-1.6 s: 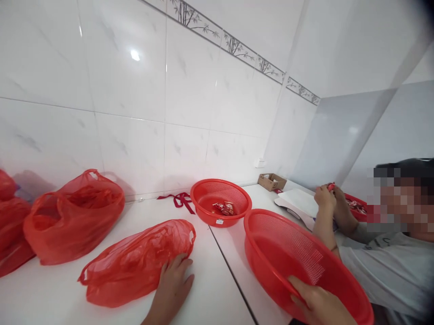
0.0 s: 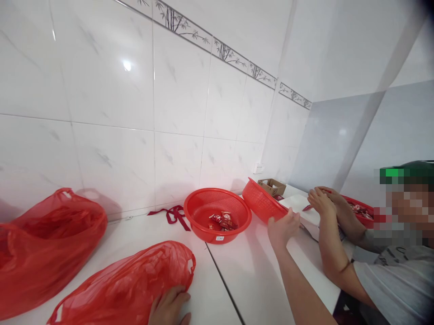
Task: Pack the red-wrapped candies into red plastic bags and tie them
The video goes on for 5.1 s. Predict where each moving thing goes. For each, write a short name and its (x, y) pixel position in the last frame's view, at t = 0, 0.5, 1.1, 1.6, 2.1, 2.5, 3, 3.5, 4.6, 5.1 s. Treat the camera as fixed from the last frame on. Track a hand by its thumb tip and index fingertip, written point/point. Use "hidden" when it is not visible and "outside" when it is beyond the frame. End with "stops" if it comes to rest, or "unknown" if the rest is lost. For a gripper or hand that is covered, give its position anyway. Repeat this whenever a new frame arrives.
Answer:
red plastic bag: (126, 295) (129, 292) (127, 294) (127, 299) (139, 298) (139, 298) (141, 294) (144, 299) (145, 309) (148, 305)
red plastic basket with white label: (218, 215) (218, 215) (215, 225) (255, 268) (267, 277) stops
red plastic basket: (265, 202) (260, 195) (255, 200) stops
right hand: (274, 216)/(289, 208) (250, 208)/(251, 200) (226, 240)/(220, 244) outside/(263, 317) outside/(257, 305) outside (162, 295)/(159, 271) (159, 299)/(162, 274) unknown

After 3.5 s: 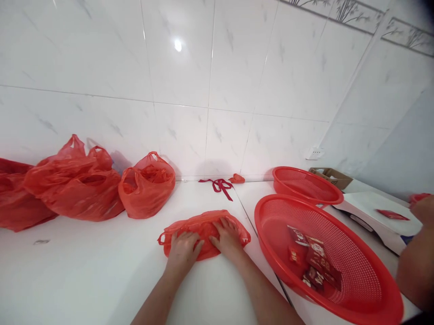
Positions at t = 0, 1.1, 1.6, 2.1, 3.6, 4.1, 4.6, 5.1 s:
red plastic bag: (203, 234) (207, 238) (207, 238) (210, 238) (212, 230) stops
handful of red-wrapped candies: (304, 246) (304, 246) hidden hidden (215, 223) (215, 223) (215, 223) hidden
handful of red-wrapped candies: (320, 274) (320, 274) (320, 274) (320, 274) hidden (305, 266) (299, 221) (208, 227)
left hand: (201, 241)/(200, 247) (188, 229)/(180, 219) (185, 227)/(179, 217) (183, 229)/(179, 219) (188, 231)/(185, 217) (188, 232)/(185, 218) stops

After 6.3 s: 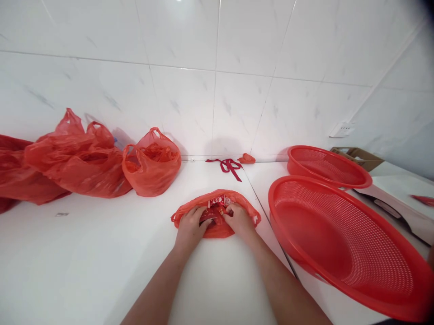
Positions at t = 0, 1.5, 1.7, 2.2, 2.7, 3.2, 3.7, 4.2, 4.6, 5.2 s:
handful of red-wrapped candies: (221, 202) (220, 202) (222, 205) (224, 203) (219, 206) (212, 201) (218, 200) (217, 203) (217, 207) (216, 203)
left hand: (207, 219)/(208, 208) (205, 216)/(208, 214) (205, 216)/(208, 214) (205, 216)/(208, 213) (201, 215)/(207, 211) (199, 215)/(205, 209) (202, 214)/(206, 210) (197, 211)/(199, 208) stops
right hand: (226, 213)/(228, 216) (233, 206)/(228, 202) (233, 209)/(228, 200) (234, 206)/(228, 198) (225, 213)/(224, 199) (221, 204)/(215, 198) (225, 203)/(222, 199) (227, 209)/(225, 211) (225, 210)/(219, 207) (227, 208)/(218, 203)

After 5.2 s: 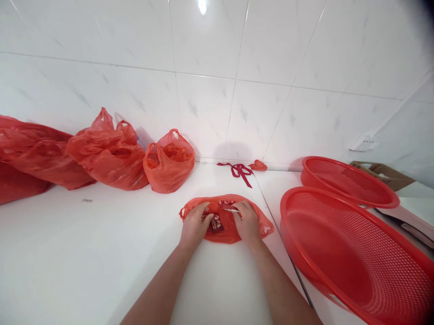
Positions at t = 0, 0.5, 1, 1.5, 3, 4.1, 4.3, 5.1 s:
red plastic bag: (224, 219) (224, 219) (224, 220) (224, 221) (220, 218) (226, 222) (224, 223) (219, 227)
handful of red-wrapped candies: (229, 205) (233, 210) (233, 210) (233, 210) (233, 210) (231, 210) (229, 209) (218, 208)
handful of red-wrapped candies: (216, 222) (212, 221) (206, 217) (208, 214) (206, 210) (210, 212) (209, 212) (216, 227)
left hand: (209, 214)/(210, 206) (207, 223)/(209, 206) (206, 215)/(206, 203) (209, 216)/(208, 205) (199, 213)/(206, 207) (225, 236)/(226, 219) (226, 237)/(225, 222) (202, 215)/(211, 212)
right hand: (238, 212)/(229, 206) (223, 217)/(220, 214) (214, 227)/(216, 220) (226, 217)/(225, 206) (209, 248)/(212, 255) (243, 206)/(238, 199) (239, 207)/(234, 200) (226, 210)/(218, 205)

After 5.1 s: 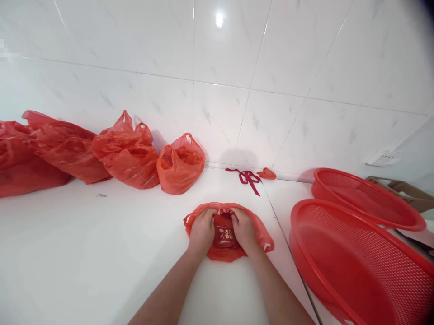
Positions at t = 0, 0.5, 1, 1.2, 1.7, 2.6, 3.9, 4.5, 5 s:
red plastic bag: (227, 233) (226, 231) (230, 233) (230, 234) (231, 230) (233, 225) (233, 231) (229, 228) (233, 227)
handful of red-wrapped candies: (227, 213) (233, 213) (236, 220) (238, 227) (230, 218) (238, 223) (244, 225) stops
handful of red-wrapped candies: (222, 233) (221, 231) (226, 230) (226, 227) (224, 229) (224, 229) (228, 232) (221, 222) (228, 228)
left hand: (210, 219)/(219, 216) (205, 215)/(212, 206) (231, 243)/(230, 219) (223, 231)/(225, 214) (215, 218)/(209, 199) (205, 219)/(204, 200) (228, 243)/(229, 217) (222, 219)/(217, 217) (228, 227)/(226, 215)
right hand: (235, 216)/(227, 211) (236, 214)/(231, 215) (239, 222)/(237, 219) (244, 220)/(240, 223) (242, 217)/(239, 218) (248, 216)/(258, 203) (253, 210)/(252, 214) (241, 219)/(238, 220) (257, 207)/(252, 207)

